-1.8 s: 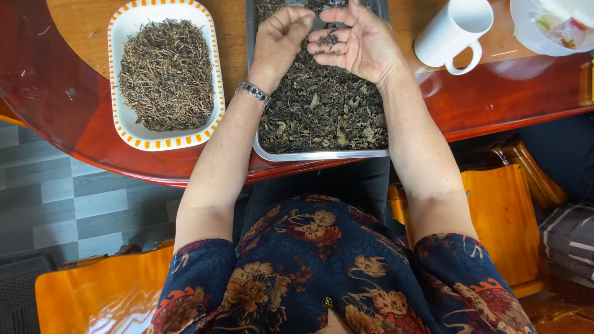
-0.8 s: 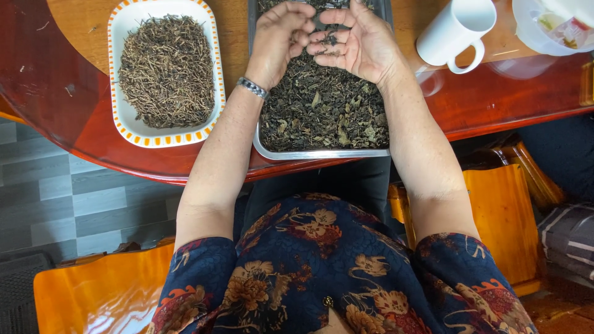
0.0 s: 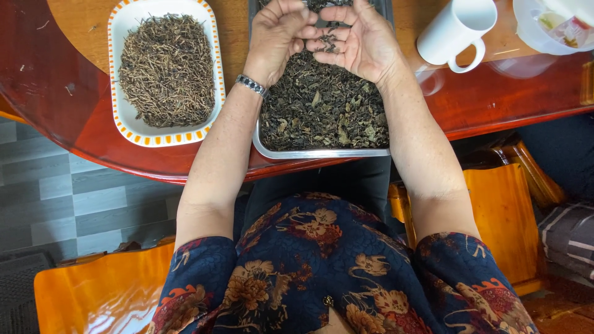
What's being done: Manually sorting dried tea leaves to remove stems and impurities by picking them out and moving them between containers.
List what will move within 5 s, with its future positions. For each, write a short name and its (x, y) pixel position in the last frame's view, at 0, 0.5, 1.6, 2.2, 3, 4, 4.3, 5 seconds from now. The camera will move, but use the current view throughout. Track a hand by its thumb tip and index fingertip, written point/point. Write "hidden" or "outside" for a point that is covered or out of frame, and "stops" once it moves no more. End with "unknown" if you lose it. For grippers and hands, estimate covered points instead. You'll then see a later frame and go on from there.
left hand: (308, 11)/(306, 9) (323, 29)/(323, 22) (318, 25)/(319, 23) (319, 22)/(317, 18) (311, 20)/(310, 12) (313, 24)/(317, 28) (309, 18)/(303, 9) (295, 7)/(299, 1)
right hand: outside/(322, 16) outside/(324, 12) outside/(329, 7) outside/(329, 7) outside/(332, 4) outside/(325, 7) outside/(327, 0) (317, 54)/(317, 53)

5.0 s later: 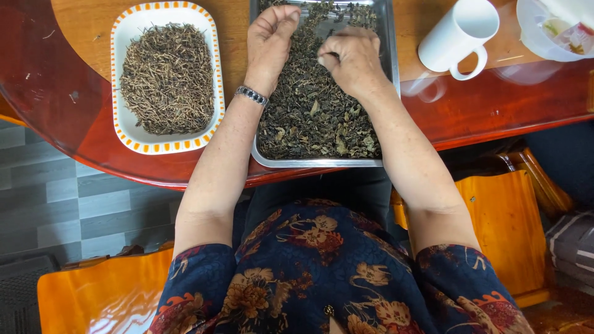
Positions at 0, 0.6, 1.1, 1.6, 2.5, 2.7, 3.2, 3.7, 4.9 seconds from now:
small bunch of brown tea stems: hidden hidden hidden (294, 43) (294, 40) (300, 46) (304, 47) (262, 20) hidden
left hand: (296, 17)/(300, 10) (311, 32)/(315, 24) (321, 34)/(323, 32) (301, 19)/(306, 15) (283, 6)/(306, 10) (285, 6)/(310, 14) (285, 5)/(313, 18) outside (290, 23)/(300, 35)
right hand: (318, 62)/(318, 61) (321, 40)/(317, 36) (326, 37)/(324, 32) (322, 29)/(328, 26) (315, 31)/(321, 26) (317, 42)/(316, 36) (324, 42)/(321, 42) (336, 31)/(339, 24) (318, 37)/(313, 40)

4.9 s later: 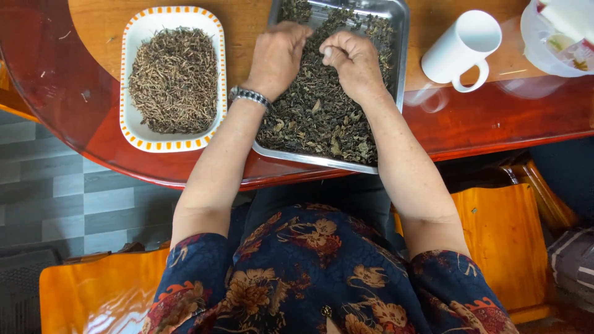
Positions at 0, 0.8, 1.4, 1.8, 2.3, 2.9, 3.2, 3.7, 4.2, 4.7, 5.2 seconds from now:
left hand: (299, 35)/(308, 47) (299, 67)/(305, 70) (297, 91)/(297, 86) (295, 84)/(297, 90) (320, 71)/(312, 54) (296, 48)/(289, 45) (283, 55)/(295, 44) (313, 61)/(305, 60) (296, 52)/(292, 58) (291, 55)/(300, 49) (319, 76)/(315, 66)
right hand: (326, 50)/(321, 53) (323, 46)/(324, 50) (332, 83)/(327, 76) (326, 63)/(329, 66) (315, 59)/(317, 69) (301, 105)/(304, 93) (308, 88)/(306, 87) (305, 62)/(309, 64) (313, 78)/(326, 76) (320, 79)/(318, 80) (309, 66)/(311, 65)

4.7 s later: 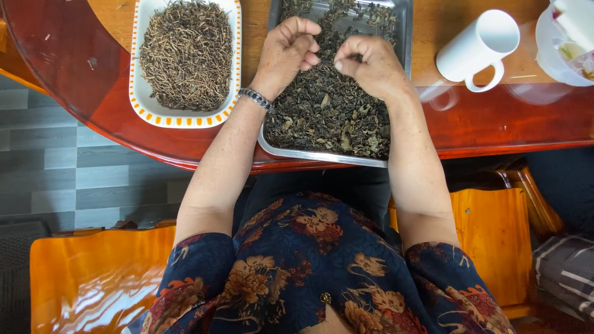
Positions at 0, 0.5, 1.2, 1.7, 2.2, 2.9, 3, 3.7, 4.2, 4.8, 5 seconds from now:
metal tray of dried tea leaves: (337, 72) (337, 72) (337, 72) (337, 72) (337, 72) (318, 65) stops
left hand: (310, 37)/(320, 31) (338, 62)/(334, 51) (328, 51)/(321, 56) (308, 41)/(304, 51) (300, 27)/(311, 33) unknown
right hand: (337, 64)/(336, 66) (329, 50)/(332, 49) (333, 37)/(334, 45) (318, 28)/(325, 36) (378, 2)/outside (372, 37)/(363, 14) (373, 37)/(363, 15) (376, 42)/(365, 21) (357, 28)/(356, 26) (319, 79)/(320, 72) (323, 66)/(326, 62)

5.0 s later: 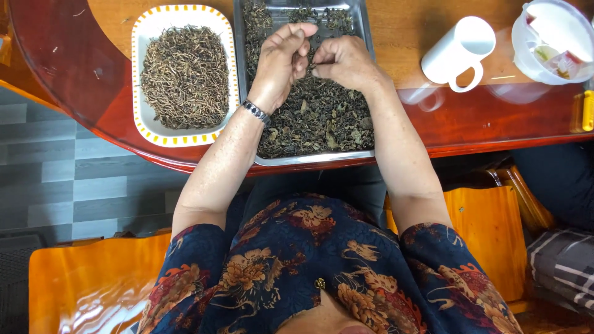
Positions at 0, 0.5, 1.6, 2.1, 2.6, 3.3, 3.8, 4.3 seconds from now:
left hand: (300, 33)/(314, 28) (300, 47)/(311, 47) (303, 58)/(307, 56) (314, 50)/(310, 53) (302, 36)/(300, 47) (296, 31)/(298, 34) (324, 65)/(314, 57) (289, 34)/(289, 41)
right hand: (313, 73)/(315, 69) (322, 56)/(318, 51) (316, 90)/(318, 74) (313, 62)/(313, 51) (317, 56)/(313, 46) (316, 58)/(314, 48) (308, 68)/(313, 64) (301, 77)/(303, 56)

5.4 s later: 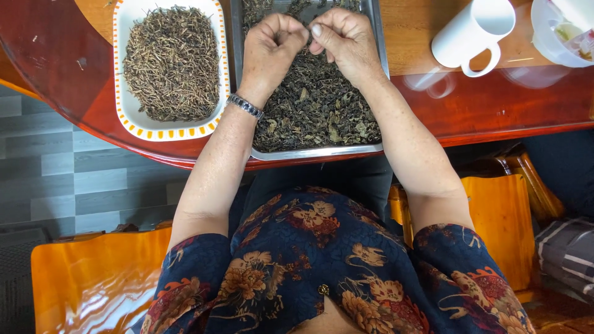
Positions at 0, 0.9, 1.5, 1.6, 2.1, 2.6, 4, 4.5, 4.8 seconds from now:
left hand: (304, 32)/(304, 34) (307, 31)/(305, 32) (318, 42)/(315, 44) (316, 39)/(314, 43) (306, 31)/(306, 32) (313, 38)/(316, 38) (316, 40)/(314, 35) (292, 19)/(291, 22) (288, 24)/(296, 12)
right hand: (311, 26)/(310, 31) (321, 21)/(318, 23) (315, 28)/(314, 29) (317, 27)/(315, 28) (320, 24)/(322, 28) (318, 28)/(320, 28) (315, 31)/(316, 26) (312, 52)/(315, 51) (312, 65)/(311, 58)

